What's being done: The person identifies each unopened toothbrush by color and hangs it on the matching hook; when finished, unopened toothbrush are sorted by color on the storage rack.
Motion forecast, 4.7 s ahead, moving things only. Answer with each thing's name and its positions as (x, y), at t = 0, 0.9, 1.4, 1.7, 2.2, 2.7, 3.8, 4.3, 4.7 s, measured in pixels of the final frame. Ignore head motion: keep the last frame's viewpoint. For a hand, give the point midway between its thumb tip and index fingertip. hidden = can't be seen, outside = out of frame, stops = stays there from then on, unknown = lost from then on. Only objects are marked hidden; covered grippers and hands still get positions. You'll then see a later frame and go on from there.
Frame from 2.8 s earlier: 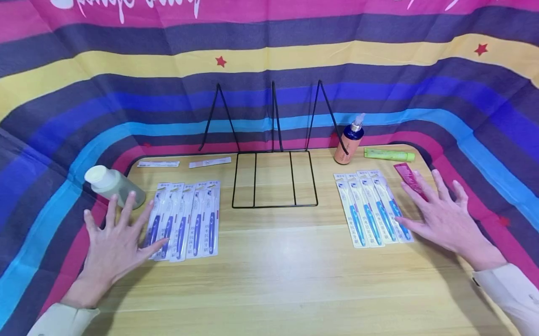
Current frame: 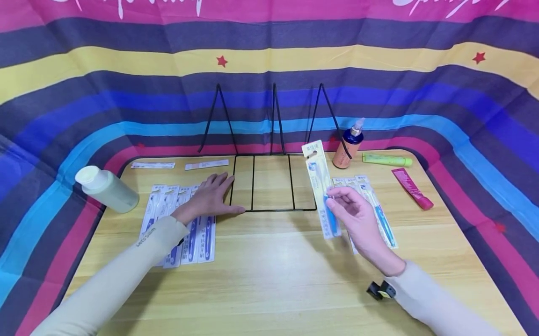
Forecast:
blue toothbrush in blister pack: (323, 189) (284, 166) (274, 125) (274, 118) stops
blue toothbrush in blister pack: (378, 211) (378, 211) (378, 211) (378, 211) (378, 211) (378, 211) (388, 212) (367, 202) (327, 191)
right hand: (330, 199) (288, 181) (278, 136) (277, 129) (308, 141) (378, 178) (391, 209) (372, 208) (332, 212)

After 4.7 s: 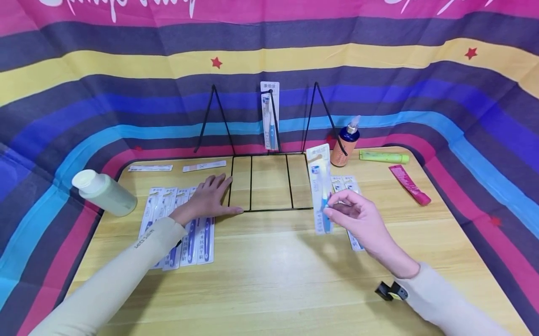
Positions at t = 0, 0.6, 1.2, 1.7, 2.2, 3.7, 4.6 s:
blue toothbrush in blister pack: (322, 189) (281, 178) (272, 135) (271, 128) stops
blue toothbrush in blister pack: (351, 185) (351, 185) (351, 185) (351, 185) (351, 185) (354, 203) (283, 180)
right hand: (329, 210) (289, 196) (281, 152) (294, 145) (351, 174) (358, 203) (290, 192)

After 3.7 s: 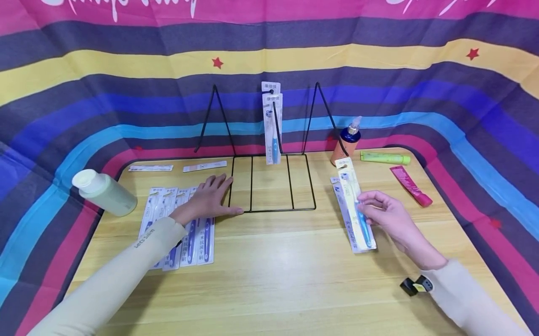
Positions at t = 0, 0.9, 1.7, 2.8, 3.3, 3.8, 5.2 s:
blue toothbrush in blister pack: (355, 203) (283, 181) (274, 139) (275, 110) stops
blue toothbrush in blister pack: (345, 216) (345, 216) (345, 216) (348, 215) (350, 216) (325, 210) (277, 151)
right hand: (359, 204) (290, 193) (280, 153) (353, 214) (353, 218) (331, 218) (277, 168)

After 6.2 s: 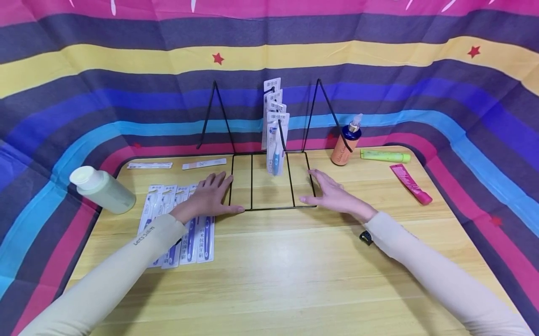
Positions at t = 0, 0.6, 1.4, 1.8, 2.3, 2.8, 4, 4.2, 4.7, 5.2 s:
purple toothbrush in blister pack: (149, 210) (149, 210) (149, 210) (149, 210) (141, 223) (143, 202) (204, 185) (207, 173) (215, 136) (219, 116)
left hand: (234, 192) (234, 193) (173, 195) (143, 216) (139, 219) (135, 201) (194, 196) (200, 185) (210, 146) (215, 123)

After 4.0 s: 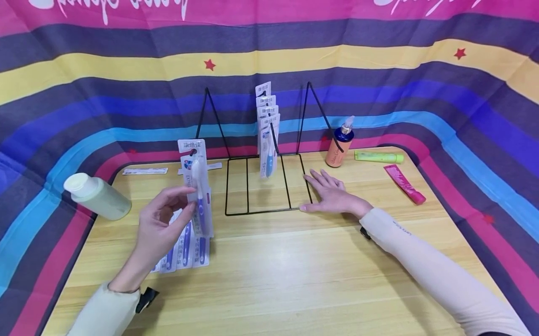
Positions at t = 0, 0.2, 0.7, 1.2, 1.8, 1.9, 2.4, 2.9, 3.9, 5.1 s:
purple toothbrush in blister pack: (197, 189) (200, 177) (208, 140) (212, 120) stops
purple toothbrush in blister pack: (158, 267) (158, 267) (158, 267) (158, 267) (158, 267) (158, 267) (158, 267) (158, 267) (143, 208) (198, 187)
left hand: (187, 200) (194, 189) (203, 151) (208, 127) (199, 135) (194, 140) (161, 184) (147, 218) (134, 205) (189, 199)

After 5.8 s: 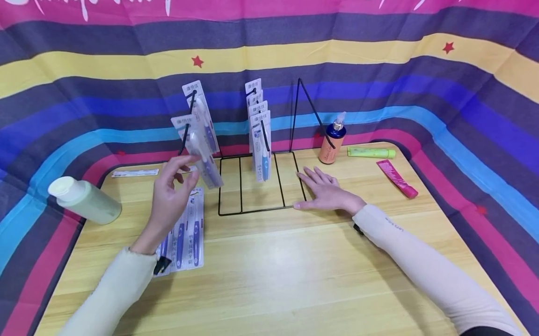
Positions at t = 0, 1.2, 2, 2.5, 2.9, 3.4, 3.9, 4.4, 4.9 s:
purple toothbrush in blister pack: (198, 152) (203, 125) stops
purple toothbrush in blister pack: (165, 244) (165, 244) (165, 244) (157, 223) (157, 195) hidden hidden (177, 171) (189, 141)
left hand: (193, 164) (164, 174) (158, 221) (152, 216) (149, 196) (158, 190) (177, 197) (183, 185) (187, 152)

